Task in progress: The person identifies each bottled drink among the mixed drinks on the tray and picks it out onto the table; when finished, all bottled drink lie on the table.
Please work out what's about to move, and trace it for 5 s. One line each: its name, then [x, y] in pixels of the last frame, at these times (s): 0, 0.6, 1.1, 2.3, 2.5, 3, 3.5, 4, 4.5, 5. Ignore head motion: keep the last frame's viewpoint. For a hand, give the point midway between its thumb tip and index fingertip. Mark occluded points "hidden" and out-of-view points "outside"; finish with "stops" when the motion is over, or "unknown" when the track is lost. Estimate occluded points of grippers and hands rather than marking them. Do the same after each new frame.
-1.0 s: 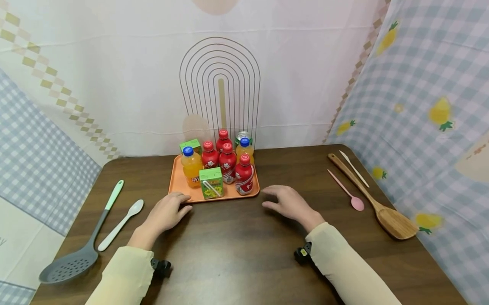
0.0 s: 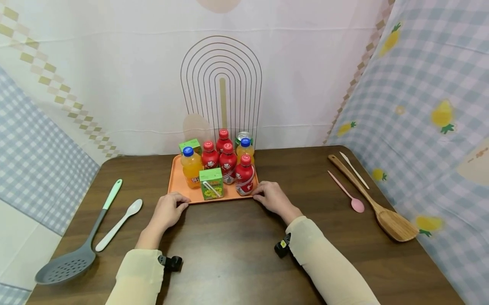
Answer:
red drink bottle: [244, 176] [244, 176] [244, 176] [244, 176] [244, 176] [244, 176] [238, 177] [238, 176] [247, 173] [283, 169]
right hand: [254, 196] [252, 197] [250, 195] [250, 195] [251, 193] [242, 159] [236, 159] [238, 159] [250, 155] [286, 151]

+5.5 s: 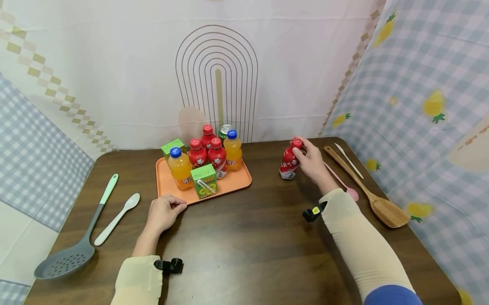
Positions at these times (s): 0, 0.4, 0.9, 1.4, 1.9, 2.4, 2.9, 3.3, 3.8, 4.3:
red drink bottle: [291, 160] [293, 161] [284, 162] [274, 165] [269, 165] stops
right hand: [295, 143] [297, 145] [288, 147] [276, 150] [271, 151] [271, 151] [271, 150] [264, 139] [235, 134] [229, 132]

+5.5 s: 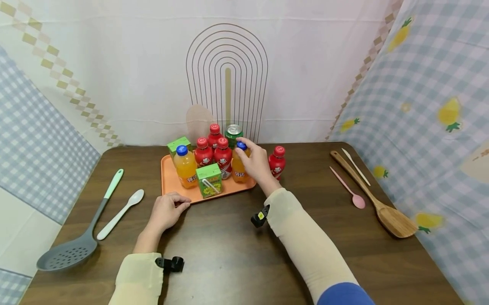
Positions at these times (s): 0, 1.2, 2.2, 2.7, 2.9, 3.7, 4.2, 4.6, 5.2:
orange soda bottle with blue cap: [241, 164] [240, 167] [279, 185] [301, 175] [300, 172] [295, 169] stops
right hand: [238, 143] [239, 151] [283, 167] [306, 159] [304, 156] [299, 153] stops

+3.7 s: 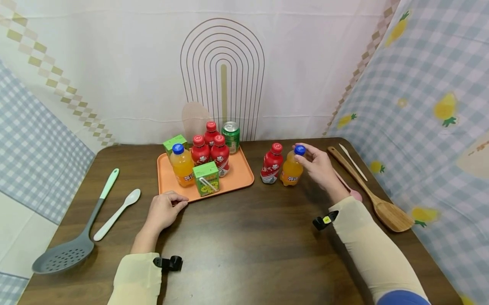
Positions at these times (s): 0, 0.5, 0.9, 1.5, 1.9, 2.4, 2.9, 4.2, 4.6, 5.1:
right hand: [297, 150] [295, 151] [294, 150] [294, 150] [294, 150] [294, 151] [294, 151] [282, 128] [249, 130] [222, 138]

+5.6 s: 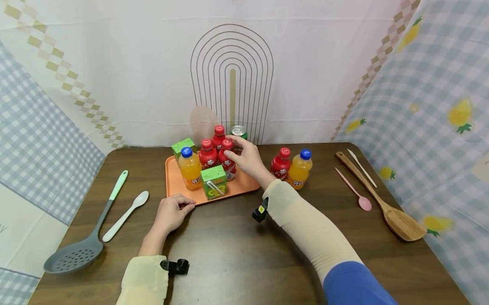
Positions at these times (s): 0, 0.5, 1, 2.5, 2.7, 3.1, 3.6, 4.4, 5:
red drink bottle: [228, 160] [228, 160] [235, 159] [307, 193] [309, 192] [309, 189] stops
right hand: [227, 144] [227, 144] [236, 143] [316, 177] [317, 176] [317, 175] stops

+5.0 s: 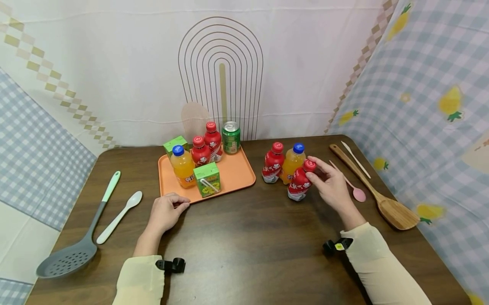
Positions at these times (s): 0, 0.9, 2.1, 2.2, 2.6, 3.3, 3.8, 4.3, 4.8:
red drink bottle: [213, 141] [213, 141] [213, 141] [213, 141] [214, 142] [216, 147] [221, 152] [226, 160] [230, 165]
right hand: [309, 166] [313, 155] [215, 130] [214, 128] [209, 127] [213, 129] [218, 135] [223, 144] [227, 148]

